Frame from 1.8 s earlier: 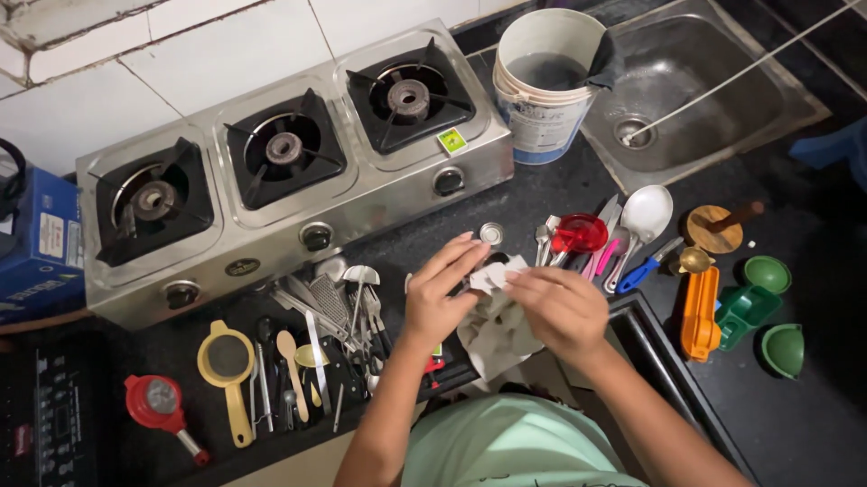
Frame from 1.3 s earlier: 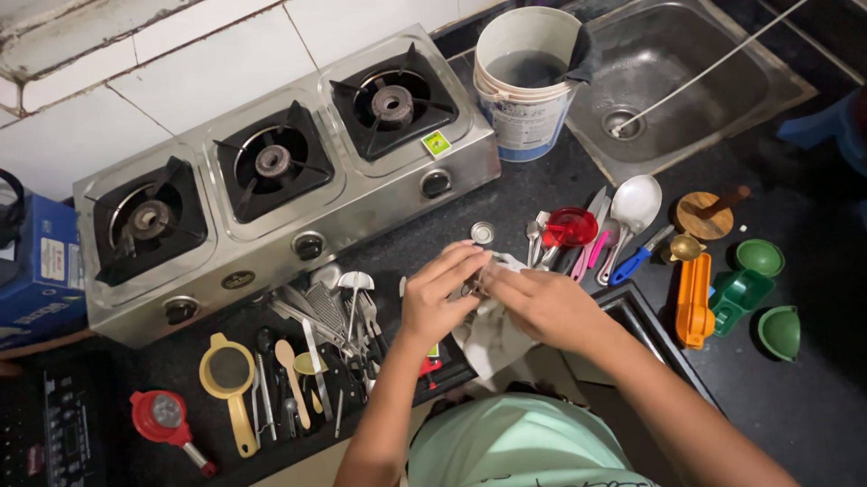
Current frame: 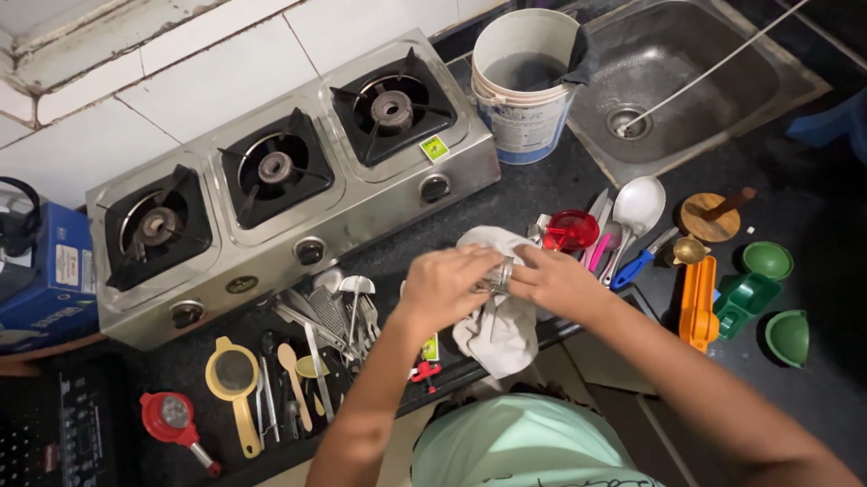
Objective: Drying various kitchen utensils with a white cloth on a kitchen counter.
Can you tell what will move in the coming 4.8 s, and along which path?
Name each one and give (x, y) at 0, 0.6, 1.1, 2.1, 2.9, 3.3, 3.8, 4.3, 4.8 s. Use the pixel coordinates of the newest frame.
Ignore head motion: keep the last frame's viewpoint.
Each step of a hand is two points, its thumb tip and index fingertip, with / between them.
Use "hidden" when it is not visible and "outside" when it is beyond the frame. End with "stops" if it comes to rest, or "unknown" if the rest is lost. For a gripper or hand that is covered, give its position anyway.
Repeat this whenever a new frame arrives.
white cloth: (499, 314) (488, 324) (483, 336) (491, 323) (486, 329) (476, 320) (473, 315) (447, 321) (416, 318)
small steel container: (493, 276) (490, 253) (495, 255) (489, 262) (478, 263) (447, 255) (448, 258) (437, 254) (422, 256)
left hand: (489, 291)/(496, 258) (476, 267)/(483, 226) (467, 245)/(480, 230) (472, 250)/(478, 238) (467, 236)/(473, 254) (421, 232)/(440, 241) (429, 260)/(431, 256) (440, 267)/(434, 237) (420, 264)/(423, 260)
right hand: (524, 289)/(506, 279) (507, 293)/(489, 277) (486, 317)/(484, 268) (520, 294)/(496, 275) (512, 288)/(497, 276) (515, 275)/(488, 253) (507, 274)/(497, 261) (494, 274)/(475, 255) (476, 302)/(449, 274)

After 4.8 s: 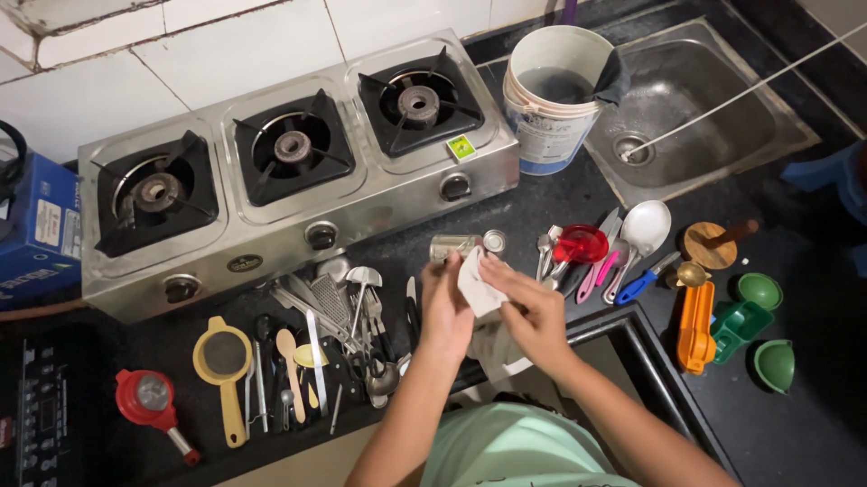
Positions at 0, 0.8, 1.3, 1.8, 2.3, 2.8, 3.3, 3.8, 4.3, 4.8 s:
white cloth: (490, 311) (488, 322) (506, 301) stops
small steel container: (452, 250) (448, 281) (447, 274) (496, 268) (553, 272) (594, 270) (617, 271) (616, 271) (601, 211) (592, 207)
small round steel lid: (494, 241) (494, 241) (499, 244) (535, 256) (566, 271) (603, 273) (626, 273) (624, 272) (601, 206) (593, 202)
left hand: (451, 258)/(452, 255) (466, 294)/(439, 272) (464, 287)/(439, 264) (503, 296)/(482, 251) (536, 290)/(540, 251) (574, 290)/(584, 253) (591, 286)/(608, 256) (594, 287)/(608, 256) (556, 279)/(542, 240) (528, 296)/(507, 272)
right hand: (508, 301)/(484, 271) (479, 291)/(475, 280) (492, 257)/(497, 237) (546, 268)/(542, 243) (562, 298)/(573, 239) (602, 300)/(602, 254) (620, 305)/(624, 261) (614, 300)/(618, 253) (588, 221)/(598, 192) (583, 217)/(592, 187)

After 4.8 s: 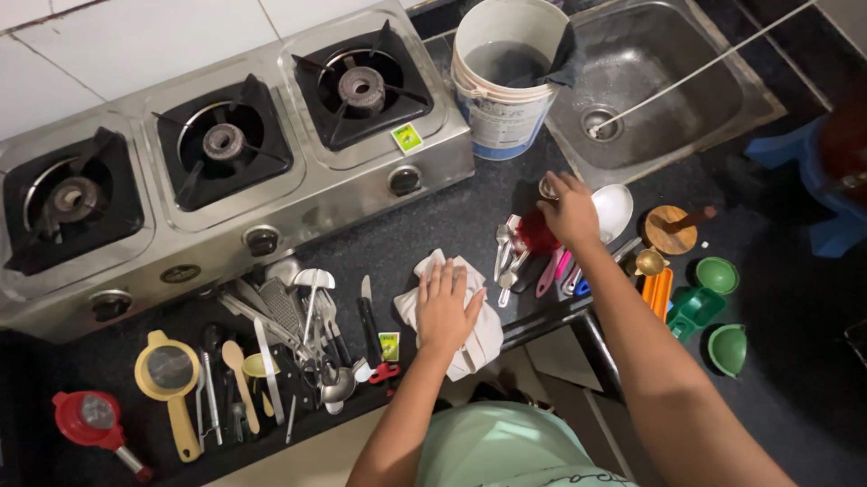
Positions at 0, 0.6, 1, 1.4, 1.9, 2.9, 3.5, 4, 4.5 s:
white cloth: (454, 318) (454, 318) (431, 319) (433, 321) (479, 296) (473, 270) (436, 297) (458, 308) (461, 254)
black and red gas lighter: (374, 342) (374, 342) (363, 337) (401, 324) (447, 313) (449, 296) (406, 309) (379, 303) (387, 314)
left hand: (482, 292)/(461, 266) (389, 324)/(369, 320) (381, 314)/(370, 305) (419, 303)/(420, 285) (439, 314)/(425, 292) (432, 321)/(434, 297) (428, 312)/(429, 287) (405, 298)/(412, 273) (427, 277)/(424, 259)
right hand: (541, 204)/(549, 172) (420, 330)/(430, 273) (443, 298)/(445, 276) (473, 281)/(462, 259) (532, 247)/(518, 233) (519, 224)/(518, 194) (471, 249)/(463, 227) (495, 247)/(489, 236) (440, 315)/(454, 237)

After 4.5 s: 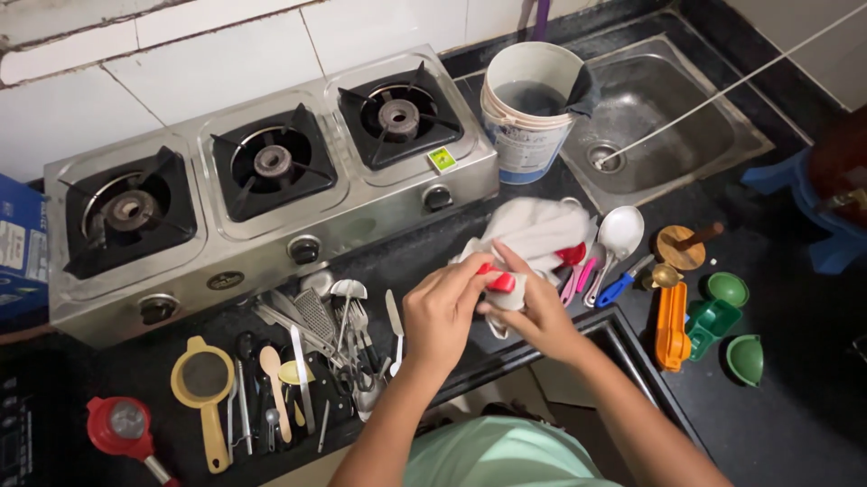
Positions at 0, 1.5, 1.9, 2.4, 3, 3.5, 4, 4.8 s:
white cloth: (526, 246) (514, 310) (529, 299) (519, 313) (516, 308) (507, 319) (533, 309) (534, 319)
black and red gas lighter: (490, 280) (473, 280) (478, 283) (485, 286) (496, 297) (494, 289) (465, 270) (505, 296)
left hand: (486, 274)/(485, 256) (480, 295)/(470, 263) (474, 296)/(473, 274) (475, 302)/(478, 274) (487, 313)/(497, 291) (483, 298)/(497, 272) (466, 287)/(468, 262) (503, 314)/(505, 285)
right hand: (487, 317)/(498, 245) (514, 315)/(520, 270) (550, 273)/(544, 247) (557, 280)/(507, 261) (534, 307)/(524, 297) (527, 304)/(519, 292) (568, 270)/(558, 257) (557, 292)/(552, 279)

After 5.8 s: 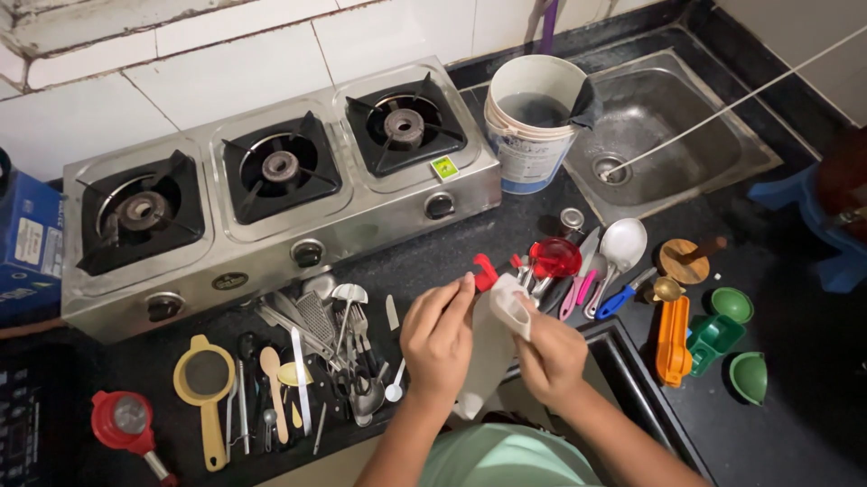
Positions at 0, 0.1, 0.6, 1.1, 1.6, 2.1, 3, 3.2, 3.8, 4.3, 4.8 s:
white cloth: (493, 338) (501, 332) (509, 313) (513, 322) (512, 340) (520, 339) (485, 325) (492, 325) (501, 326) (486, 337) (490, 337)
black and red gas lighter: (477, 281) (478, 282) (485, 275) (505, 270) (510, 235) (523, 234) (516, 243) stops
small white plastic scoop: (394, 388) (394, 388) (394, 388) (394, 388) (394, 388) (394, 388) (403, 365) (405, 361) (451, 309) (466, 294) (497, 292)
left hand: (464, 297)/(468, 276) (469, 295)/(469, 276) (477, 290)/(474, 267) (490, 285)/(490, 266) (506, 241)/(503, 230) (517, 245)/(511, 235) (404, 345)/(395, 350) (405, 369)/(396, 361) (433, 304)/(438, 300) (468, 299)/(470, 294) (490, 312)/(491, 288)
right hand: (525, 326)/(520, 313) (532, 326)/(524, 310) (550, 284)/(529, 280) (556, 277)/(538, 268) (567, 299)/(553, 296) (560, 299)/(545, 295) (508, 284)/(489, 284) (523, 285)/(501, 283) (531, 299)/(508, 295) (508, 328)/(502, 316) (511, 331)/(509, 329)

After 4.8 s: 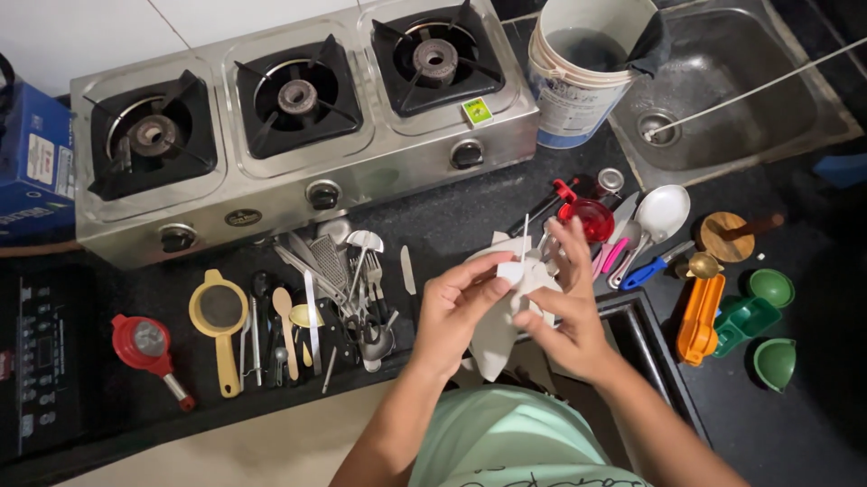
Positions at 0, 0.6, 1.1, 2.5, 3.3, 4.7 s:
white cloth: (503, 308) (505, 308) (519, 316) (514, 314) (537, 317) (531, 316)
small white plastic scoop: (513, 266) (515, 262) (526, 259) (526, 264) (500, 281) (515, 289)
left hand: (505, 283)/(508, 257) (505, 274)/(510, 254) (511, 281)/(512, 253) (511, 277)/(520, 245) (463, 279)/(497, 264) (519, 311)/(508, 263)
right hand: (525, 304)/(523, 302) (535, 308)/(524, 287) (560, 291)/(542, 283) (548, 302)/(522, 288) (608, 282)/(566, 281) (566, 308)/(554, 288)

